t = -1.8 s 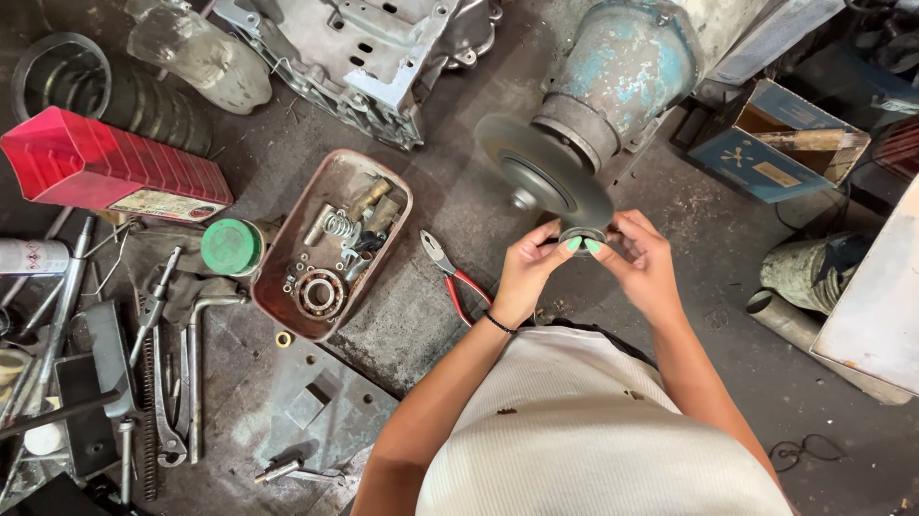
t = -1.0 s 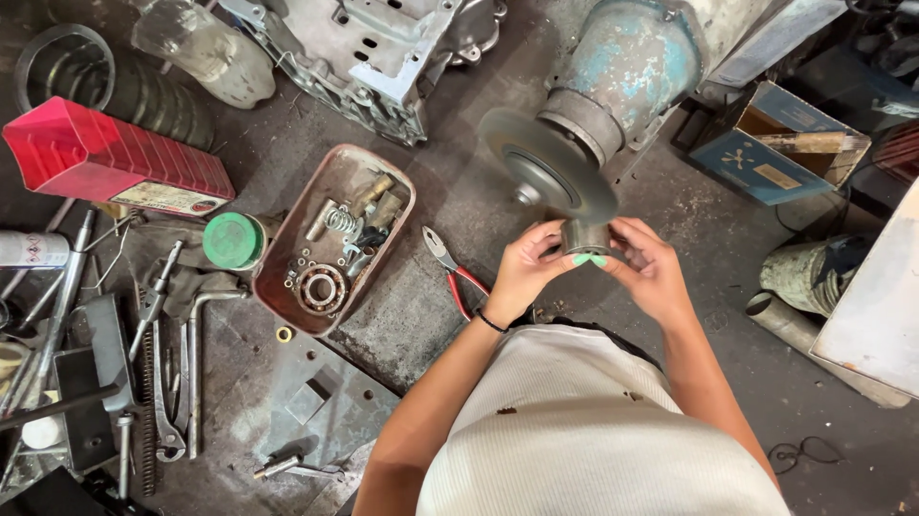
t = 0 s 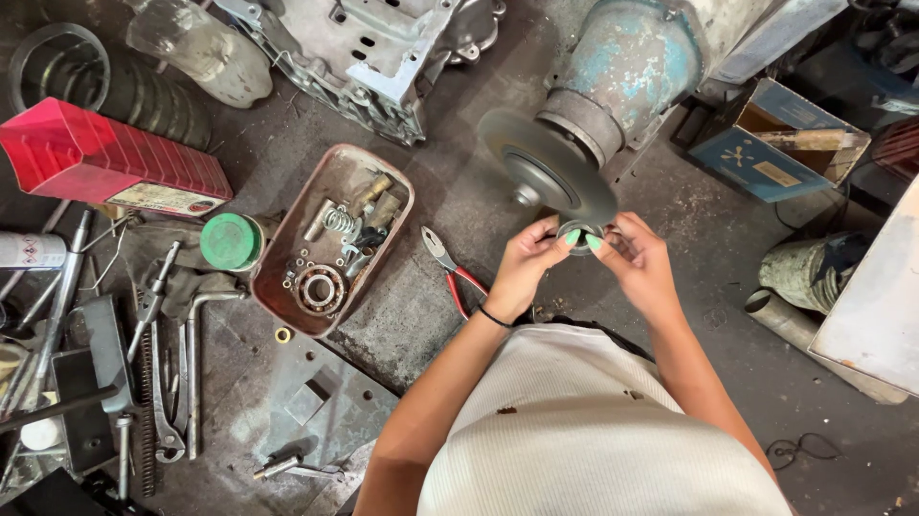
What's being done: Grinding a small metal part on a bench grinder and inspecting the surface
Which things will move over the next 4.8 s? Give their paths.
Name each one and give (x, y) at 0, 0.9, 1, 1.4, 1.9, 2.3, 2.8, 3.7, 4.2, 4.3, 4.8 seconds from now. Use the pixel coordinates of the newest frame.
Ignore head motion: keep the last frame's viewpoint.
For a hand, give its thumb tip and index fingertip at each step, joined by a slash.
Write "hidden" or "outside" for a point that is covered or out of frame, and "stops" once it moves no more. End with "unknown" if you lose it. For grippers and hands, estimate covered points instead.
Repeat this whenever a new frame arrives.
left hand: (575, 236)/(569, 216) (589, 253)/(580, 224) (590, 251)/(582, 223) (584, 242)/(578, 219) (582, 262)/(576, 228) (589, 253)/(586, 224) (587, 243)/(584, 218) (580, 240)/(582, 219) (585, 254)/(582, 219) stops
right hand: (593, 246)/(597, 219) (604, 257)/(612, 219) stops

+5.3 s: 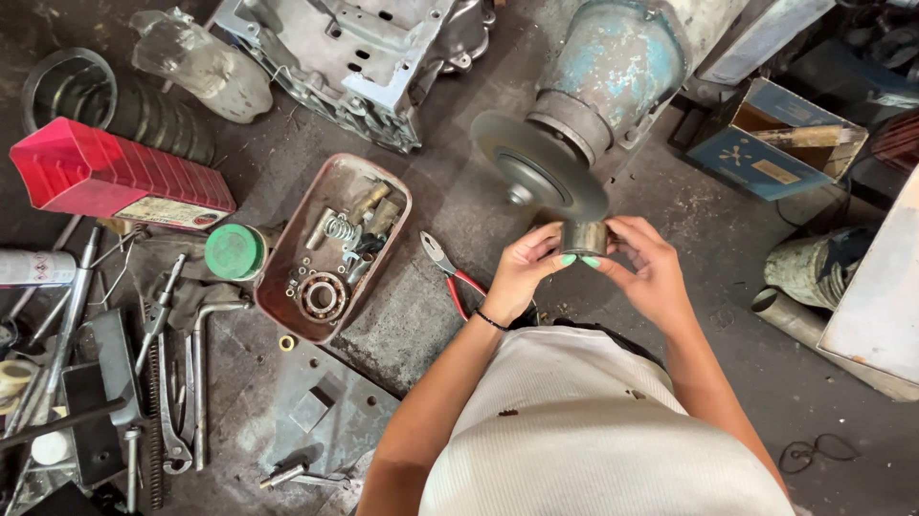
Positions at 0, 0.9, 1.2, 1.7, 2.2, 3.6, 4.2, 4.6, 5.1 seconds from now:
small wide cylindrical steel bearing: (584, 239) (583, 231) (583, 233) (580, 234) (590, 264) (678, 305) (666, 296) (662, 270) (627, 293)
left hand: (575, 258)/(566, 221) (570, 241)/(564, 217) (571, 241)/(565, 217) (570, 235)/(568, 213) (579, 280)/(577, 241) (485, 355)/(495, 309) (503, 343)/(521, 296) (552, 350)/(552, 307) (588, 326)/(589, 271)
right hand: (592, 262)/(606, 220) (591, 240)/(603, 205) (593, 240)/(605, 205) (589, 239)/(602, 203) (606, 271)/(596, 253) (694, 337)/(675, 282) (670, 327)/(669, 270) (656, 305)/(670, 242) (616, 331)/(649, 255)

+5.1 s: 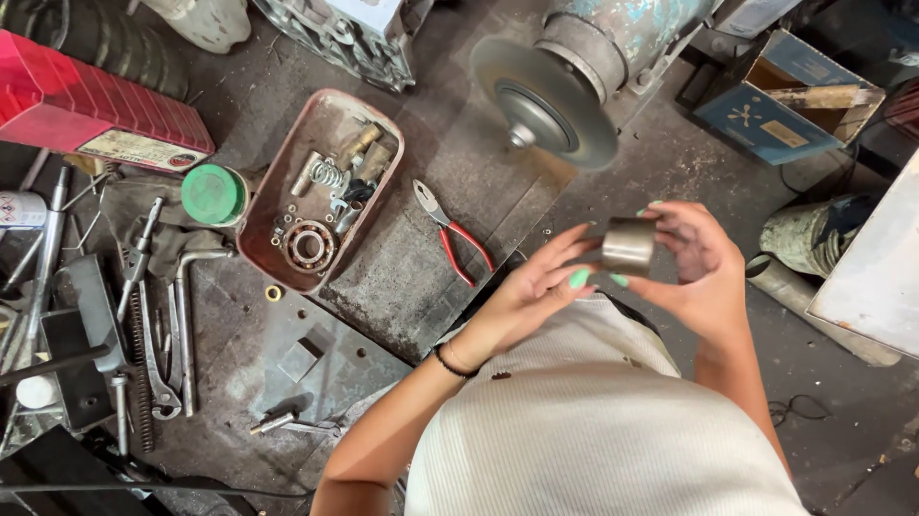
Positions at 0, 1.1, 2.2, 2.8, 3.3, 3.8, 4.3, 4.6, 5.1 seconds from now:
small wide cylindrical steel bearing: (627, 247) (612, 259) (678, 289) (680, 277) (664, 268) (687, 272) (624, 297) (567, 299) (450, 332)
left hand: (586, 279)/(590, 223) (587, 272)/(611, 258) (634, 311)/(652, 216) (657, 315)/(645, 193) (641, 292)/(596, 167) (665, 322)/(642, 173) (587, 286)/(600, 225) (540, 271)/(550, 209) (390, 381)/(430, 442)
right hand: (614, 286)/(654, 207) (596, 290)/(641, 214) (653, 335)/(682, 237) (660, 315)/(678, 241) (639, 278)/(667, 221) (667, 308)/(709, 231) (646, 320)/(630, 317) (548, 329)/(567, 249) (409, 413)/(351, 339)

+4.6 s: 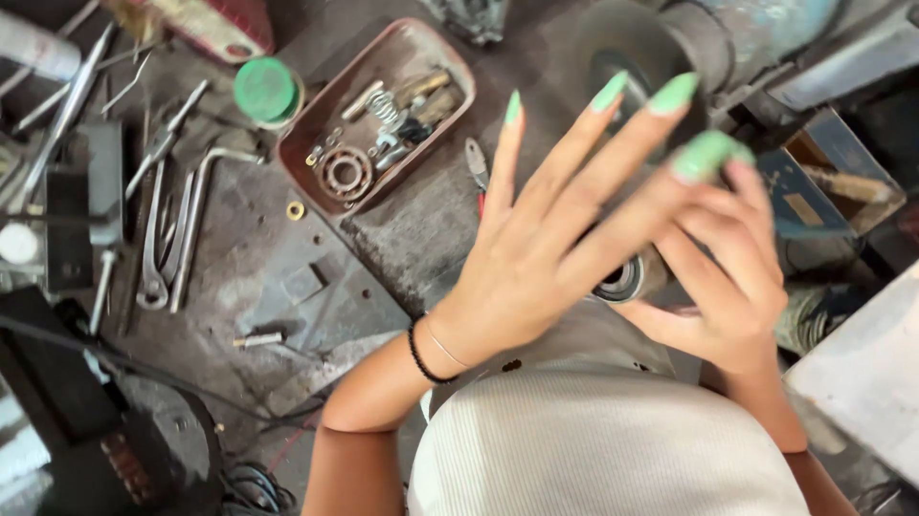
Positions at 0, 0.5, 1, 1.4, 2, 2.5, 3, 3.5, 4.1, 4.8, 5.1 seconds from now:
small wide cylindrical steel bearing: (629, 275) (502, 277) (399, 279) (348, 275) (330, 264) (309, 264) (308, 271) stops
large open ball bearing: (345, 173) (345, 173) (345, 173) (345, 173) (345, 173) (345, 173) (345, 173) (387, 166) (371, 138) (590, 176) (591, 200)
left hand: (650, 221)/(688, 158) (461, 294)/(513, 351) (357, 304)/(158, 236) (248, 349)/(294, 417) (240, 353)/(179, 342) (264, 362)/(228, 347) (323, 271)/(303, 240) (371, 190)/(384, 138) (405, 176)/(352, 98) (547, 216)/(539, 137) (528, 188)/(542, 196)
right hand: (610, 295)/(652, 222) (443, 344)/(404, 257) (358, 298)/(339, 294) (350, 302)/(343, 249) (317, 299)/(266, 274) (310, 299)/(255, 276) (424, 306)/(400, 276) (485, 285)/(464, 253) (508, 254)/(487, 223) (606, 189)/(599, 178) (614, 213)/(623, 186)

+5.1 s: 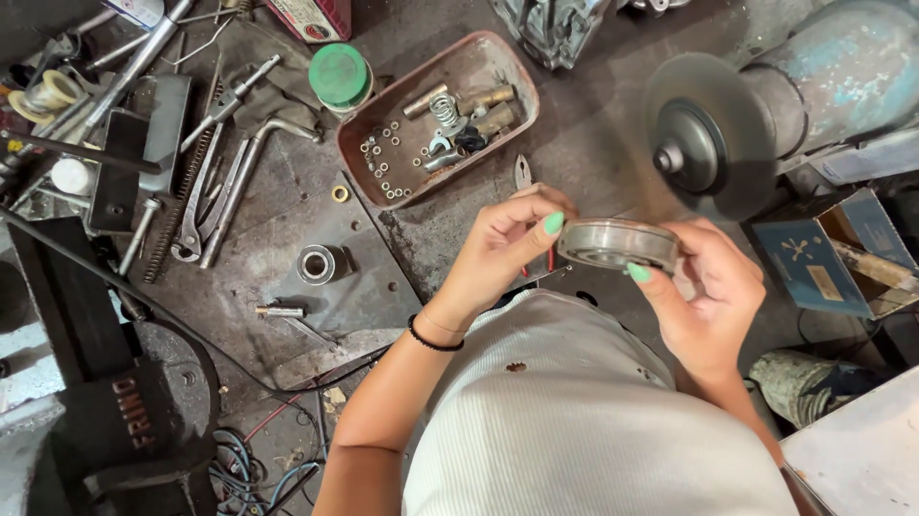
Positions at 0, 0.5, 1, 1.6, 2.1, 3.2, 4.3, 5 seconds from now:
large open ball bearing: (619, 247) (636, 268) (712, 291) (725, 266) (731, 254) (709, 254) (704, 257) (696, 251)
left hand: (559, 224)/(571, 233) (595, 289)/(603, 261) (675, 290)/(683, 268) (705, 266)/(709, 253) (714, 251)/(718, 239) (691, 251)/(699, 255) (692, 255)/(696, 255) (681, 250)/(691, 249)
right hand: (639, 263)/(652, 238) (650, 279)/(673, 261) (696, 296)/(707, 286) (717, 264)/(735, 261) (730, 265)/(733, 258) (705, 270)/(717, 264) (705, 272)/(717, 264) (696, 267)/(713, 257)

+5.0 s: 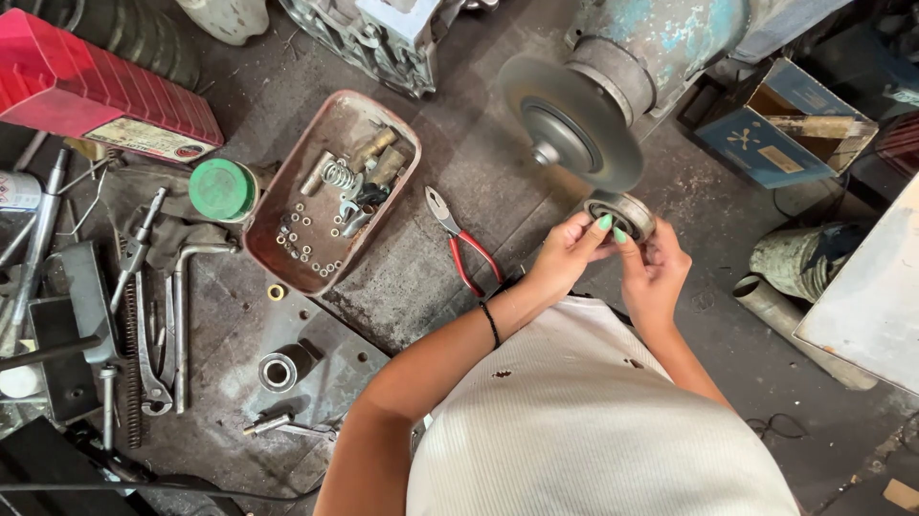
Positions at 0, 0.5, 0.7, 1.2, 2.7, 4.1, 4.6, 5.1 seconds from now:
large open ball bearing: (619, 216) (613, 216) (608, 214) (619, 217) (602, 209) (611, 220) (618, 212) (617, 211)
left hand: (608, 217)/(618, 211) (605, 213)/(612, 224) (598, 216)/(608, 227) (614, 218)/(616, 212) (599, 209)/(613, 222) (600, 221)/(595, 202) (610, 209)/(602, 221) (613, 209)/(610, 219)
right hand: (624, 232)/(636, 217) (616, 231)/(629, 217) (615, 227)/(626, 216) (630, 230)/(638, 215) (606, 226)/(622, 216) (617, 239)/(630, 221) (624, 224)/(635, 235) (622, 227)/(639, 238)

